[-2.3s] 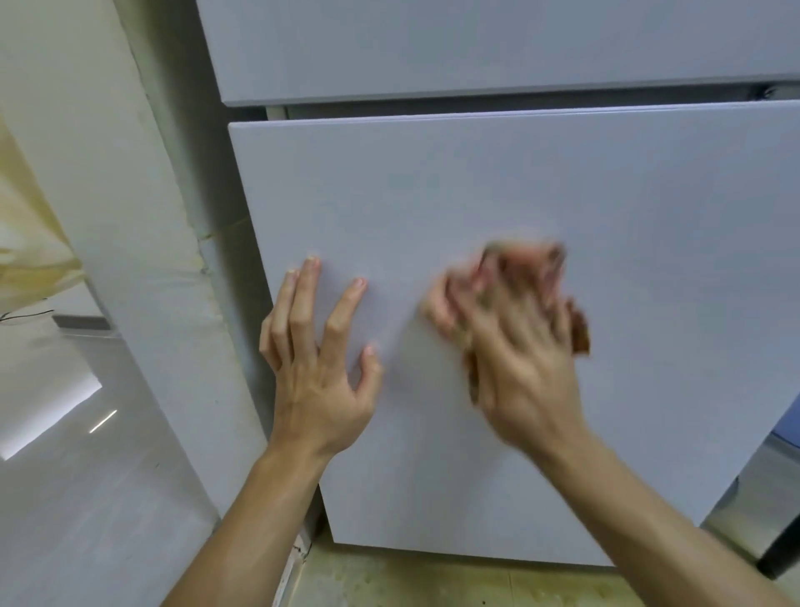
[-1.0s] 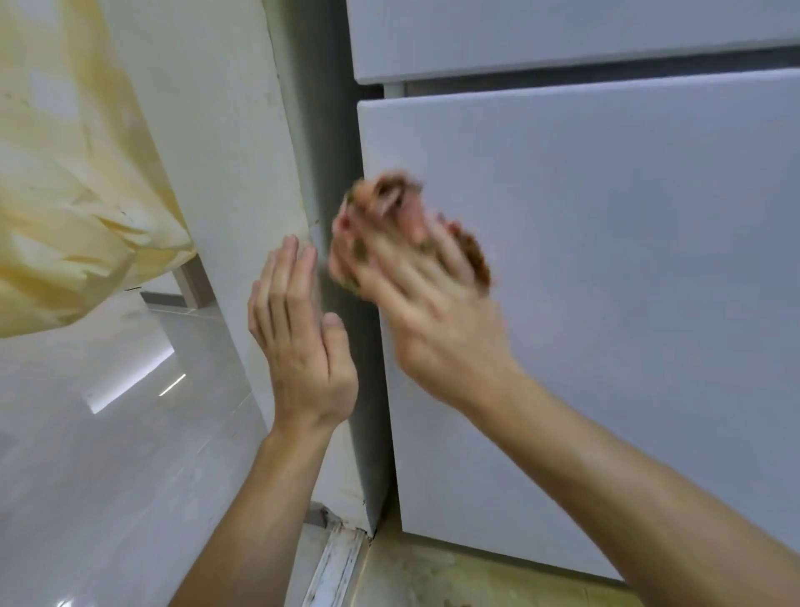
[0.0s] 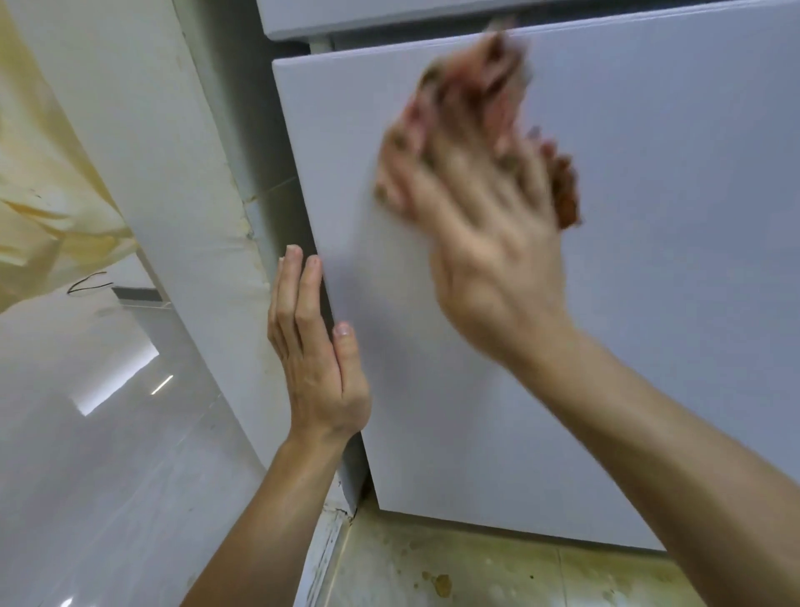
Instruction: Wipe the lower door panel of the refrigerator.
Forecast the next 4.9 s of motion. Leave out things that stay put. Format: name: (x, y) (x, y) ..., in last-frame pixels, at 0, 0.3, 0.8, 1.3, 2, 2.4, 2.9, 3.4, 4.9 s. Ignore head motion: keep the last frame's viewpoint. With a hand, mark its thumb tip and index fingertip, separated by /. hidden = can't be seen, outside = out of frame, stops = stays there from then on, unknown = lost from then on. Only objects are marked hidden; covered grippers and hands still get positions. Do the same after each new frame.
pink floral rag: (475, 135) (490, 479) (715, 117) (554, 483) (571, 436) (712, 328) (622, 457) outside outside
left hand: (333, 317)/(308, 261) (364, 325)/(340, 269) (431, 342)/(406, 281) (436, 343)/(412, 282) (459, 355)/(457, 284) (524, 360)/(550, 296) (533, 358)/(571, 286) (552, 359)/(608, 286) (587, 348)/(634, 289)
right hand: (466, 201)/(419, 136) (499, 491)/(455, 473) (690, 187)/(661, 93) (558, 525)/(520, 513) (592, 451)/(539, 439) (701, 363)/(669, 324) (633, 476)/(581, 464) outside outside/(776, 298)

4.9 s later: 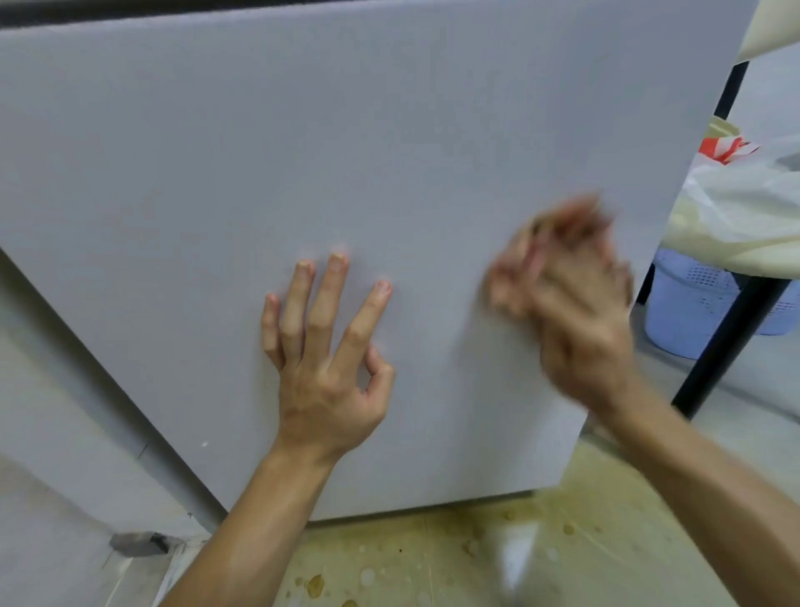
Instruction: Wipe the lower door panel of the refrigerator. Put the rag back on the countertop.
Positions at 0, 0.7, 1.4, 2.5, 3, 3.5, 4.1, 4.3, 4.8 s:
pink floral rag: (556, 257) (575, 358) (426, 345) (294, 405) outside hidden hidden hidden hidden
left hand: (364, 336)/(377, 276) (364, 335)/(373, 275) (294, 339)/(285, 277) (238, 378)/(268, 340) (223, 560)/(243, 557) unknown
right hand: (536, 292)/(505, 268) (549, 376)/(549, 325) (430, 371)/(383, 336) (303, 375)/(289, 350) (251, 536)/(258, 562) unknown

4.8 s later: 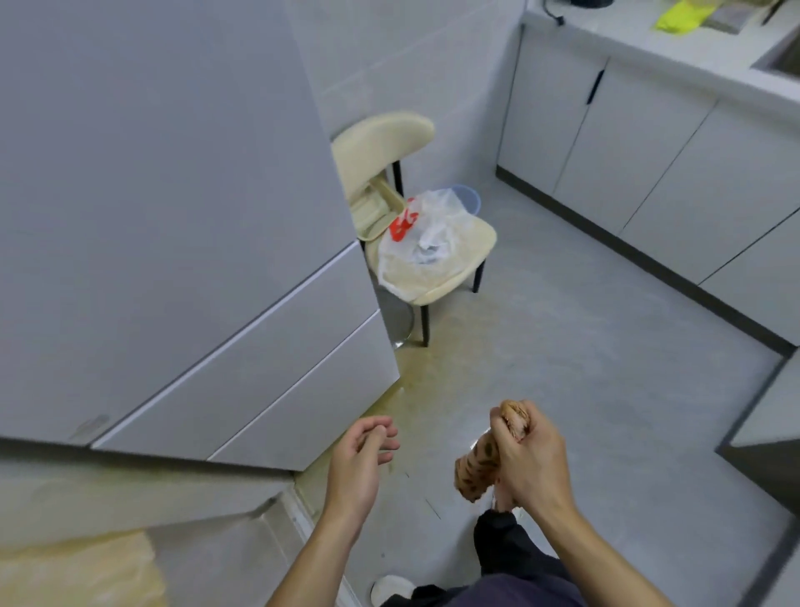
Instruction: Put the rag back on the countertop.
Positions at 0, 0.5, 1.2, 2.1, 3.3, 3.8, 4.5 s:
pink floral rag: (490, 453) (619, 357) (629, 221) (713, 62) (694, 22) (702, 28) (707, 32)
left hand: (376, 433)/(391, 426) (479, 334)/(489, 330) (529, 185)/(541, 185) (624, 71)/(634, 70) (673, 16)/(673, 21) (676, 16)/(672, 18) (667, 32)/(666, 28)
right hand: (501, 421)/(501, 435) (621, 329)/(623, 340) (648, 198)/(644, 203) (716, 50)/(720, 61) (735, 13)/(734, 14) (761, 17)/(756, 28) (766, 27)/(769, 31)

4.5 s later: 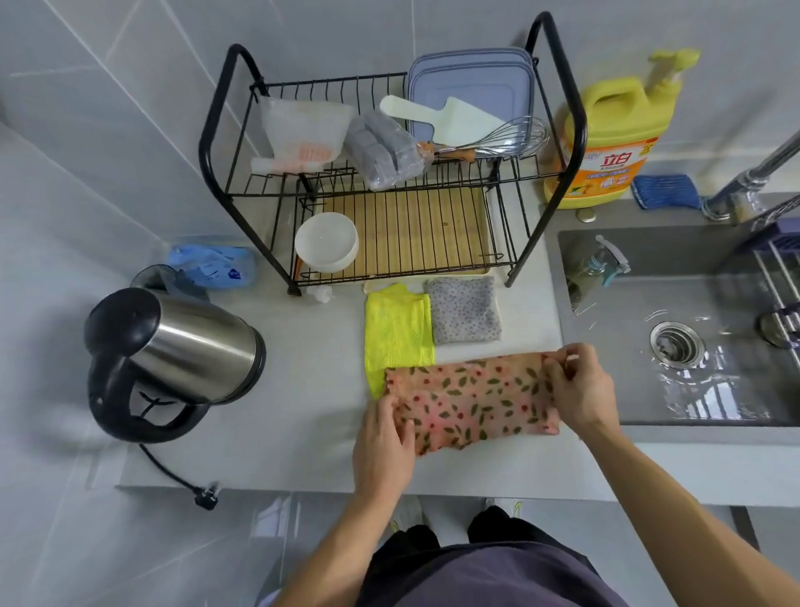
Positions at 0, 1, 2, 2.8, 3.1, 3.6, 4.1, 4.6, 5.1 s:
pink floral rag: (472, 400) (473, 409) (471, 414) (511, 446) (485, 451) (467, 447) (463, 447) (484, 446) (501, 448)
left hand: (410, 424)/(399, 404) (379, 391)/(381, 402) (402, 462)/(390, 441) (425, 468)/(420, 473) (440, 441)/(450, 449) (429, 459)/(429, 425) (442, 473)/(432, 432) (464, 468)/(471, 438) (478, 457)/(487, 407)
right hand: (552, 361)/(559, 359) (569, 380)/(572, 382) (553, 440)/(565, 435) (599, 450)/(597, 451) (531, 452)/(525, 429) (493, 477)/(486, 450) (498, 471)/(495, 421) (539, 466)/(509, 424) (565, 473)/(554, 458)

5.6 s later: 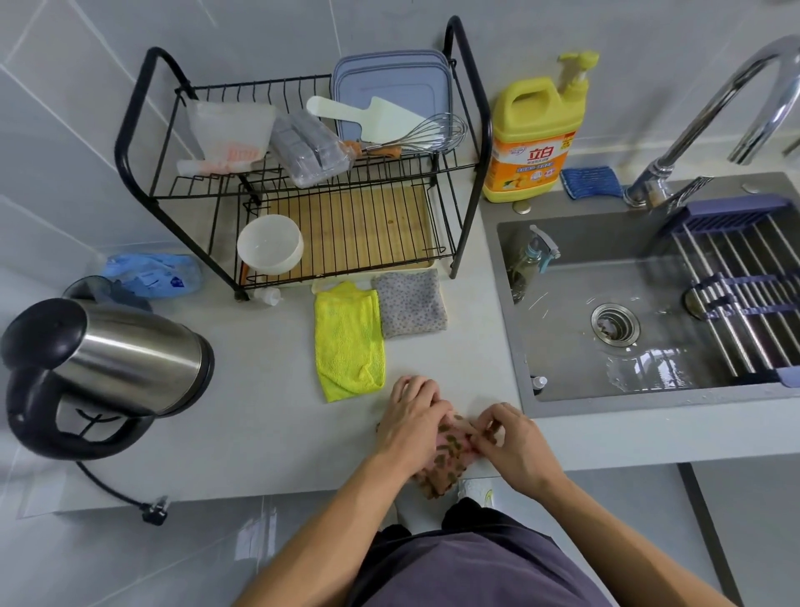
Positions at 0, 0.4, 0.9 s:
pink floral rag: (448, 453) (443, 446) (435, 411)
left hand: (428, 427)/(448, 417) (422, 411)/(422, 407) (399, 386)/(398, 367)
right hand: (478, 439)/(481, 435) (479, 437)/(479, 438) (477, 384)/(479, 370)

